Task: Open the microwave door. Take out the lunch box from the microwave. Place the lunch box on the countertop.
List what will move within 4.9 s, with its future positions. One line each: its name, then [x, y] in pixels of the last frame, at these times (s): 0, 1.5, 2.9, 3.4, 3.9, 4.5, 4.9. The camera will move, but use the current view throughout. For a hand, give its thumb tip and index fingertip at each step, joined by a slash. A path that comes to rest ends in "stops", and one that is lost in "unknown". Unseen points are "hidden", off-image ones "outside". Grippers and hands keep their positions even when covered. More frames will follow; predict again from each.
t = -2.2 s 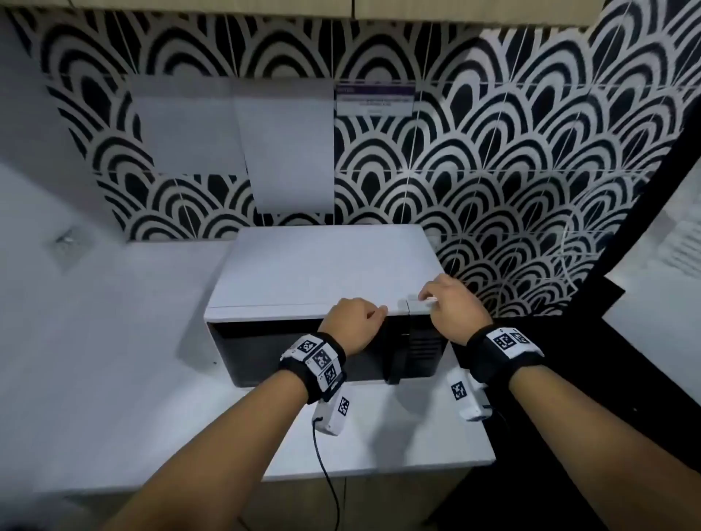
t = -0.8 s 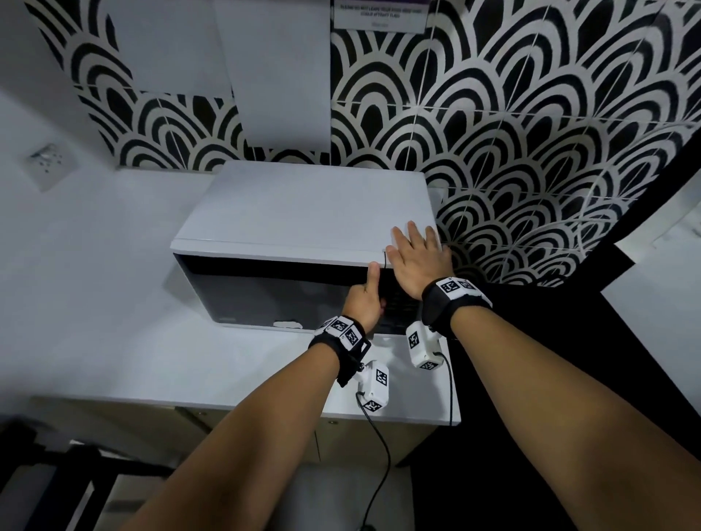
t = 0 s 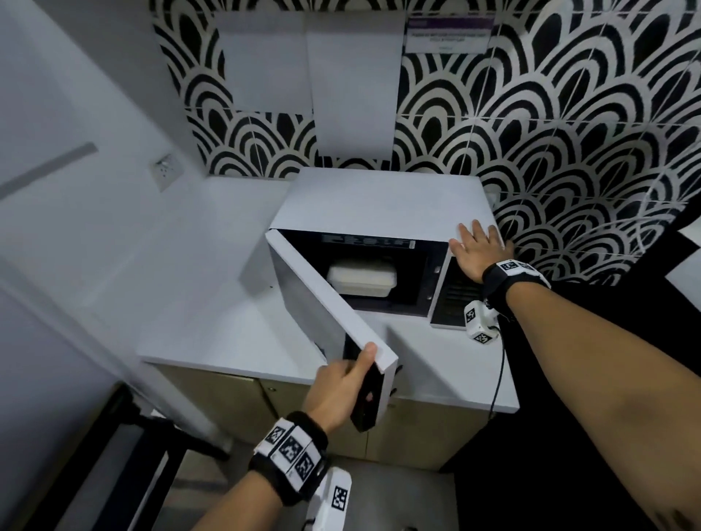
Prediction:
black and white microwave door: [323, 314] [238, 331] [226, 312] stops
clear plastic lunch box of rice: [363, 278] [363, 278] [361, 280] [360, 280] [311, 219] [189, 174] [187, 188]
left hand: [373, 344]/[373, 389] [231, 285]/[223, 272] [332, 279]/[331, 283] [332, 280]/[319, 275] [273, 204]/[277, 203] [149, 158]/[167, 161] [163, 184]/[177, 184]
right hand: [453, 242]/[461, 227] [441, 254]/[453, 234] [390, 286]/[390, 287] [397, 293]/[395, 291] [353, 204]/[354, 216] [234, 164]/[236, 173] [216, 183]/[229, 197]

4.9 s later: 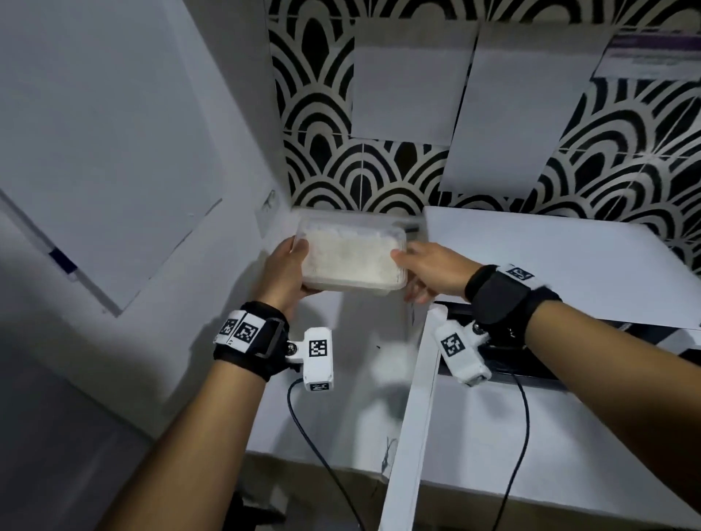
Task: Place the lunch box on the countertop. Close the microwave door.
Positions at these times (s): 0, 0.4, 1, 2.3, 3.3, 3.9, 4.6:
black and white microwave door: [416, 416] [416, 416] [416, 416] [416, 416] [434, 486] [522, 507] [542, 405]
clear plastic lunch box of rice: [350, 256] [346, 296] [338, 324] [331, 356] [339, 360] stops
left hand: [304, 244]/[314, 241] [308, 282]/[317, 280] [302, 307]/[309, 305] [321, 364]/[293, 346] outside outside outside
right hand: [392, 251]/[392, 263] [375, 292]/[387, 289] [351, 312]/[366, 312] [348, 355]/[359, 355] [495, 324]/[502, 287] [596, 330]/[598, 309] outside/[685, 320]

